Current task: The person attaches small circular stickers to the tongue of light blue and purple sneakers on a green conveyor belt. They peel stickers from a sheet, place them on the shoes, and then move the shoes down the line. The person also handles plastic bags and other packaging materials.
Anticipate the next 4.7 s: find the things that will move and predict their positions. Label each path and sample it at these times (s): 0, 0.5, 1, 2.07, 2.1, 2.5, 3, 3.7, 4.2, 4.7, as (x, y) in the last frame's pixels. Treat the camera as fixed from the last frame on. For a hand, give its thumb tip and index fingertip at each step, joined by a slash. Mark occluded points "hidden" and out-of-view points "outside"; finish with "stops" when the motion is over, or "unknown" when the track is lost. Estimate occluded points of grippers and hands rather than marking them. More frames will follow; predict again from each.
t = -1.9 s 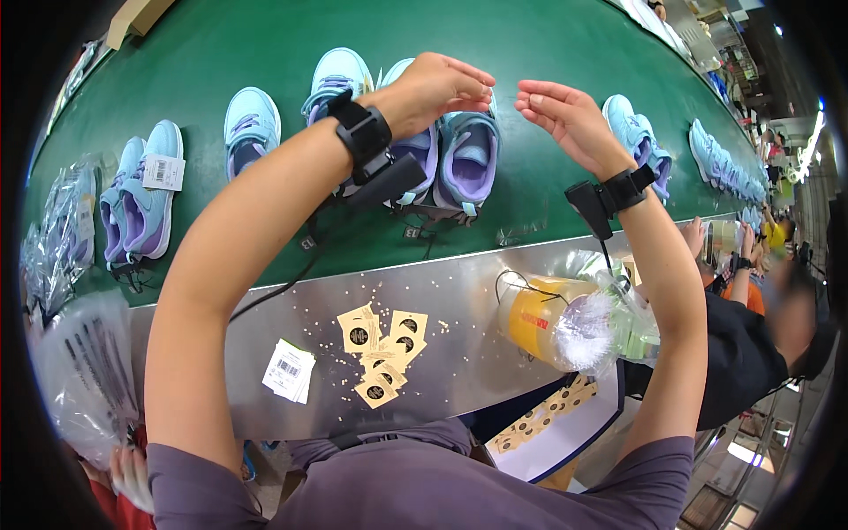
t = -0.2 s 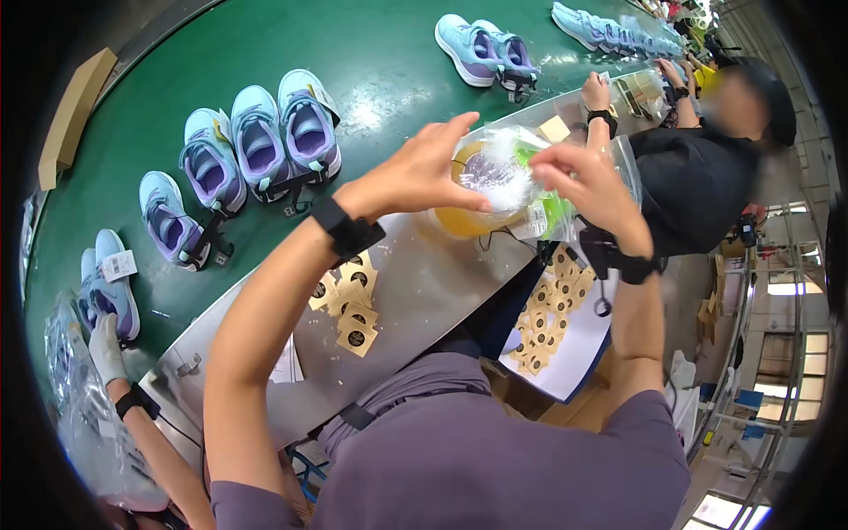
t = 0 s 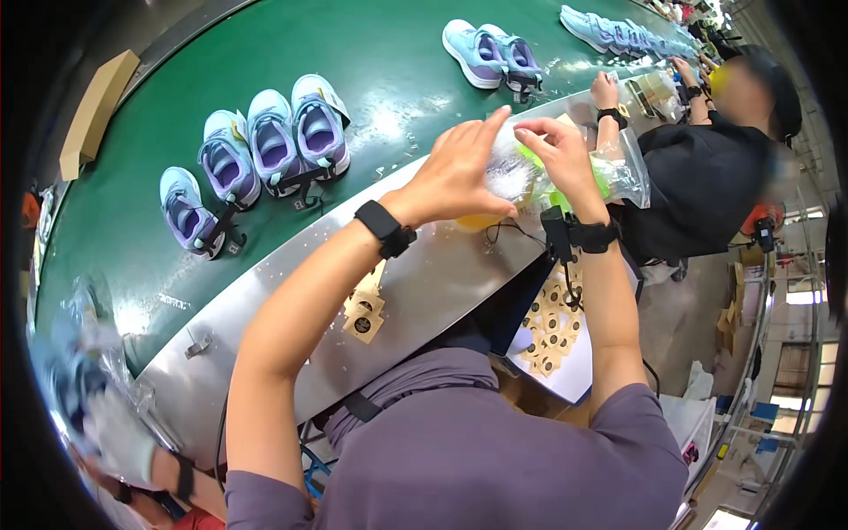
white and green barcode tag: (283, 330) (283, 330) (283, 330) (369, 270) (372, 269) (392, 257) (401, 282) (468, 295) stops
tan tag with black circle: hidden hidden hidden (375, 237) (378, 237) (400, 258) (422, 279) (476, 280) stops
small pile of tan tags with black circles: (364, 307) (364, 307) (364, 307) (364, 307) (364, 307) (364, 307) (364, 307) (364, 307) (400, 242) (411, 240)
left hand: (507, 207)/(505, 107) (436, 177)/(427, 140) (288, 310)/(275, 314) (355, 255)/(347, 247) (359, 256)/(351, 247) (390, 257)/(385, 252) (425, 305)/(428, 294) (361, 236)/(352, 222) (367, 232)/(360, 219) (403, 269)/(398, 261)
right hand: (522, 133)/(519, 128) (520, 207)/(514, 203) (380, 297)/(374, 287) (405, 245)/(398, 234) (402, 251)/(397, 244) (408, 245)/(408, 240) (441, 279)/(435, 281) (464, 256)/(463, 261) stops

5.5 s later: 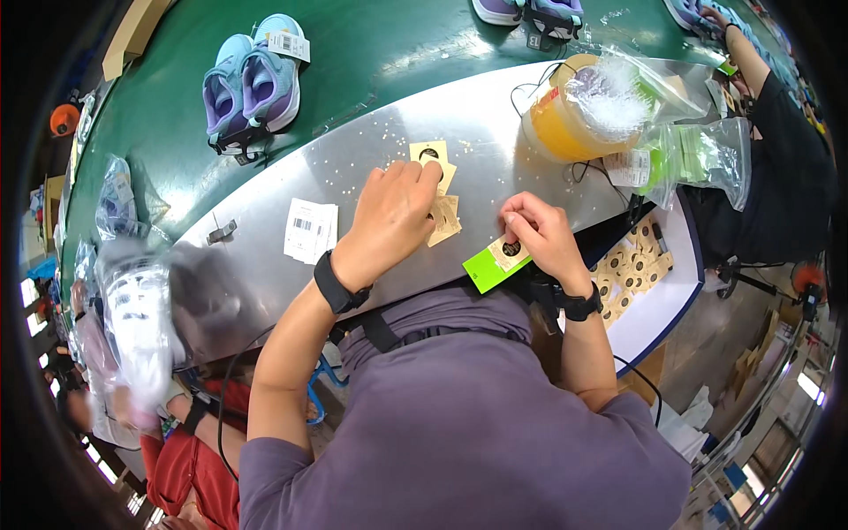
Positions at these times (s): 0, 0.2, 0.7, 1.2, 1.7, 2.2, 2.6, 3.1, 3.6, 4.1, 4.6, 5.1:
white and green barcode tag: (493, 266) (493, 265) (491, 264) (495, 261) (495, 260) (497, 257) (507, 251) (502, 243) (506, 238) (508, 234) (583, 194) hidden
tan tag with black circle: (510, 249) (510, 248) (508, 248) (512, 245) (512, 245) (513, 242) (517, 237) (517, 232) (520, 226) (520, 225) hidden hidden
small pile of tan tags with black circles: (436, 192) (437, 191) (440, 180) (445, 144) (439, 262) (393, 102) (475, 249) (411, 142) (416, 64) (424, 98) (470, 163) (470, 163)
left hand: (424, 213)/(428, 187) (422, 215)/(427, 189) (417, 172)/(419, 153) (424, 154)/(433, 135) (410, 277)/(426, 258) (367, 120)/(370, 111) (441, 261)/(454, 246) (391, 153)/(396, 142) (394, 87)/(400, 78) (421, 99)/(427, 83) (454, 147)/(453, 118) (466, 51)/(484, 16)
right hand: (511, 214)/(506, 218) (510, 214)/(506, 216) (513, 215)/(509, 216) (514, 214)/(509, 216) (515, 213)/(510, 214) (515, 211)/(510, 213) (526, 206)/(521, 206) (526, 202)/(521, 202) (530, 199)/(525, 198) (530, 198)/(526, 197) (602, 170)/(591, 165) (695, 30)/(693, 27)

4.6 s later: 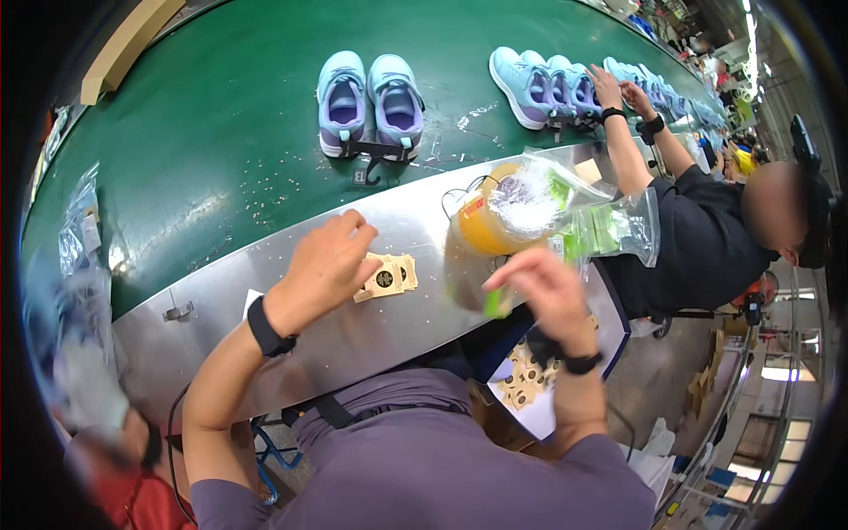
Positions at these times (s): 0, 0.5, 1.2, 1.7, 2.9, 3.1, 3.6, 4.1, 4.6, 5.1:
pair of light blue and purple sneakers: (370, 103) (370, 103) (268, 111) (221, 118) (221, 118) (221, 118) (221, 118) (221, 118) (221, 118) hidden
pair of light blue and purple sneakers: (529, 89) (529, 89) (388, 92) (302, 140) stops
left hand: (373, 264)/(371, 235) (384, 162)/(402, 124) (277, 154)/(275, 131) (393, 68)/(397, 62) (376, 52)/(383, 57) (374, 57)/(380, 58) (370, 64)/(363, 51) (359, 71)/(351, 57) (345, 77)/(340, 65) (320, 30)/(335, 23)
right hand: (513, 275)/(502, 273) (611, 99)/(609, 95) (416, 109)/(436, 112) (463, 75)/(455, 74) (407, 38)/(393, 41) (400, 43)/(390, 45) (384, 49)/(379, 47) (372, 54)/(367, 52) (351, 63)/(354, 53) outside

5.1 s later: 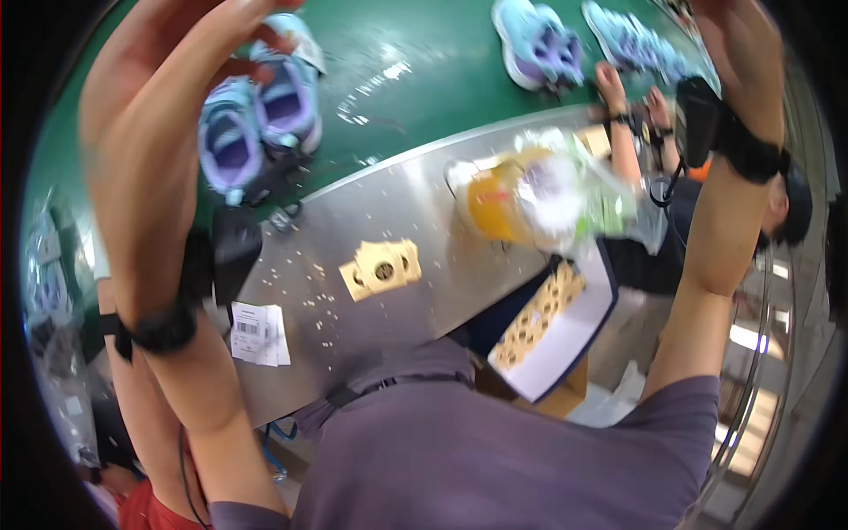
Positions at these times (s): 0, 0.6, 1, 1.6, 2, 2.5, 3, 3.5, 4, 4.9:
bunch of tan tags with black circles: hidden hidden hidden hidden hidden (534, 244) (577, 274) (386, 292) (382, 272) (373, 255)
white and green barcode tag: (257, 333) (257, 333) (257, 333) (257, 333) (257, 333) (257, 333) (257, 333) (257, 333) (257, 333) (392, 322)
tan tag with black circle: hidden hidden hidden hidden hidden hidden hidden hidden (372, 251) (388, 287)
left hand: outside (325, 294)/(330, 284) (342, 322)/(346, 314) (352, 328)/(354, 321) (362, 329)/(362, 318) unknown

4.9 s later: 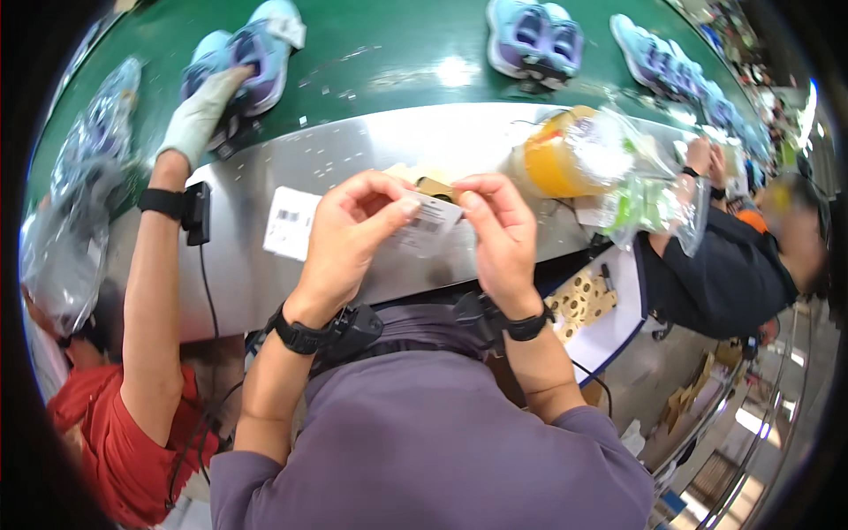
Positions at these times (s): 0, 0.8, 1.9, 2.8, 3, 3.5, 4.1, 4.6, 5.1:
pair of light blue and purple sneakers: (534, 41) (534, 41) (534, 41) (534, 41) (534, 41) (512, 16) outside stops
pair of light blue and purple sneakers: (645, 56) (645, 56) (645, 56) (645, 56) (645, 56) (609, 48) (490, 14) (472, 16) (472, 16)
white and green barcode tag: (428, 223) hidden (610, 192) (678, 125) (659, 86) (618, 64) (549, 38) (534, 36) (513, 17)
tan tag with black circle: (435, 189) hidden hidden (653, 99) (674, 92) hidden hidden hidden hidden
left hand: (413, 202)/(407, 197) (558, 199)/(569, 192) (598, 166)/(589, 158) (613, 120)/(607, 110) (559, 75)/(552, 58) (523, 78)/(521, 64) (477, 4)/outside (496, 12)/(499, 16) outside
right hand: (467, 196)/(457, 185) (631, 131)/(631, 126) (613, 189)/(636, 162) (668, 79)/(664, 72) (670, 74)/(667, 68) (620, 76)/(634, 79) (546, 26)/(530, 28) (527, 21)/(523, 19) outside

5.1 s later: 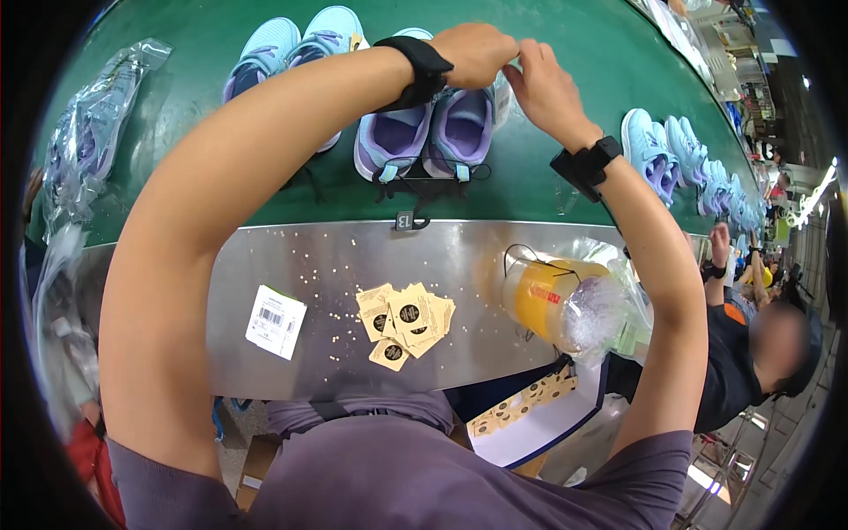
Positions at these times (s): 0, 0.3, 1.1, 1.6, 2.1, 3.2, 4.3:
white and green barcode tag: (502, 101) (486, 79) (468, 79) (449, 69) hidden (422, 106) (422, 106)
white and green barcode tag: (276, 321) (276, 321) (276, 321) (276, 321) (276, 321) (276, 321) (268, 300)
tan tag with black circle: hidden hidden hidden hidden hidden (424, 302) (437, 330)
left hand: (485, 70)/(491, 68) (496, 31)/(499, 43) (482, 55)/(467, 38) (448, 55)/(441, 39) (502, 124)/(516, 103) (284, 279)/(272, 276) (260, 278)/(255, 270)
right hand: (506, 69)/(511, 55) (524, 49)/(507, 47) (498, 47)/(494, 40) (446, 53)/(455, 39) (655, 228)/(654, 213) (437, 311)/(444, 290) (454, 328)/(442, 318)

